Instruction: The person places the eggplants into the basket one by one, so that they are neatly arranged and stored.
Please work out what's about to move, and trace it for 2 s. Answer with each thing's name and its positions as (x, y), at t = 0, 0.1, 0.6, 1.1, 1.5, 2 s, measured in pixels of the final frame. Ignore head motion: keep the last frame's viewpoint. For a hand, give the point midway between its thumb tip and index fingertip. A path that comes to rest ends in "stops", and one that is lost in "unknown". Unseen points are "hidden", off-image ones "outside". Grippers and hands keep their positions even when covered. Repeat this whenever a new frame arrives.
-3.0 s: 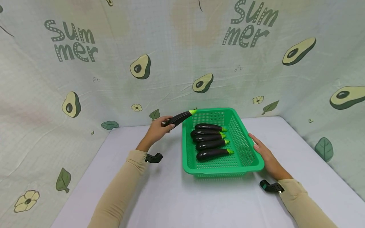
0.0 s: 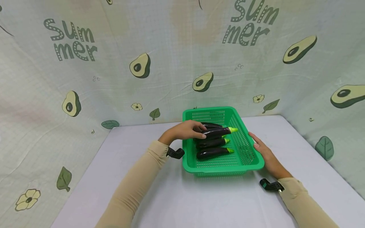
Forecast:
dark purple eggplant with green stem: (216, 133) (217, 134) (219, 142) (221, 149) (220, 163) (220, 163)
left hand: (208, 135) (208, 136) (211, 142) (214, 148) (214, 151) (208, 144)

